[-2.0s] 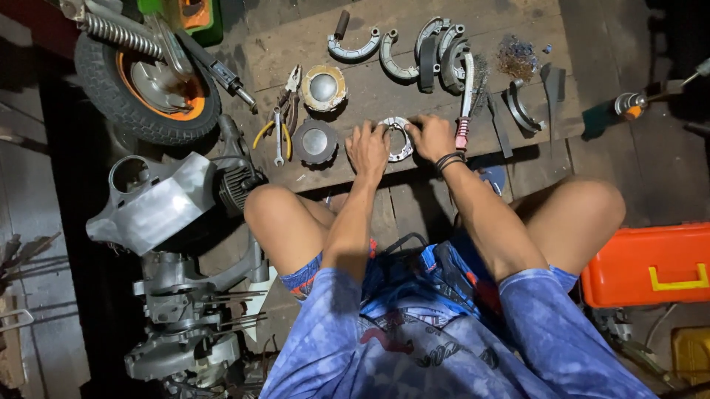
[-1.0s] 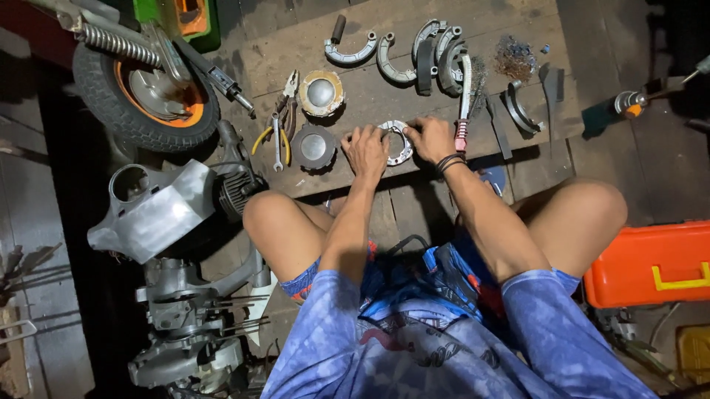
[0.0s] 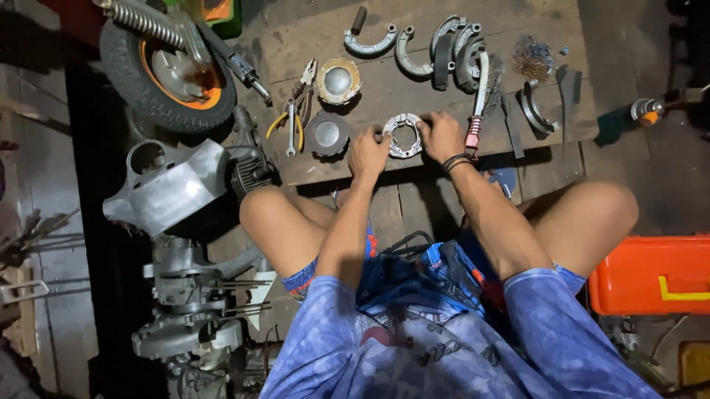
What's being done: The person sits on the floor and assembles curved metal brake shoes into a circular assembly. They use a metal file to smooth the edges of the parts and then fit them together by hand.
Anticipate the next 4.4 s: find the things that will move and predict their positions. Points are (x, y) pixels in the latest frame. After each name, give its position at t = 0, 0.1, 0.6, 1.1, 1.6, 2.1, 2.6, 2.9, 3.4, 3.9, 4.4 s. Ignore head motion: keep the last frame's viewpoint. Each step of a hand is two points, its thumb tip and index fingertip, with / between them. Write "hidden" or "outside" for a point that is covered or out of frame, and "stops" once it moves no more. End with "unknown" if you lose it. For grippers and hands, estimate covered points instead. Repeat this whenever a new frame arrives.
left hand: (388, 135)/(380, 134) (387, 140)/(379, 135) (382, 140)/(376, 132) (393, 144)/(393, 136) (392, 143)/(388, 138) (388, 144)/(386, 138) (393, 147)/(391, 144) (394, 148)/(390, 144) (391, 140)/(388, 137) (400, 146)/(398, 143) (401, 146)/(395, 144)
right hand: (418, 123)/(424, 120) (418, 125)/(424, 120) (402, 141)/(409, 136) (405, 137)/(409, 133) (406, 141)/(408, 132) (409, 144)/(407, 138) (412, 150)/(411, 140) (413, 135)/(414, 126) (417, 135)/(425, 124) stops

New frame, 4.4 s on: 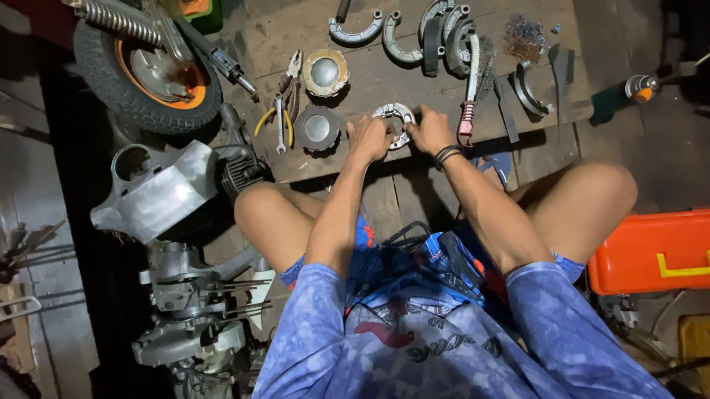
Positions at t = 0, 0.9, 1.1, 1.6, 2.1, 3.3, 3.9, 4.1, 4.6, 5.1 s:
right hand: (408, 126)/(415, 116) (430, 104)/(429, 98) (445, 99)/(446, 92) (404, 126)/(407, 122) (404, 126)/(411, 122) (408, 114)/(418, 103) (408, 117)/(413, 113) stops

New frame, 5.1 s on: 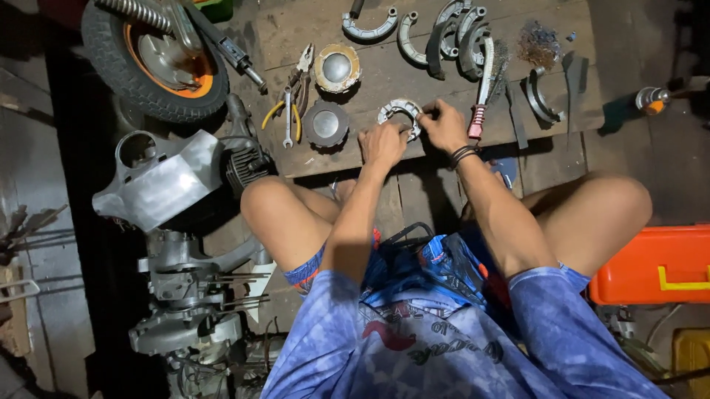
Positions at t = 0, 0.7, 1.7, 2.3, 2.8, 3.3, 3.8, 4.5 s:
circular metal brake shoe assembly: (401, 120) (402, 122) (427, 39) (453, 66) stops
left hand: (405, 132)/(405, 129) (390, 132)/(377, 125) (402, 11)/(409, 4) (437, 20)/(435, 36) (436, 13)/(437, 33) (445, 18)/(441, 37) (434, 20)/(441, 29) (445, 22)/(445, 31)
right hand: (420, 118)/(425, 113) (414, 121)/(425, 114) (445, 56)/(463, 40) (458, 63)/(477, 22) (460, 52)/(472, 14) (462, 55)/(476, 18) (463, 50)/(470, 15) (462, 50)/(466, 12)

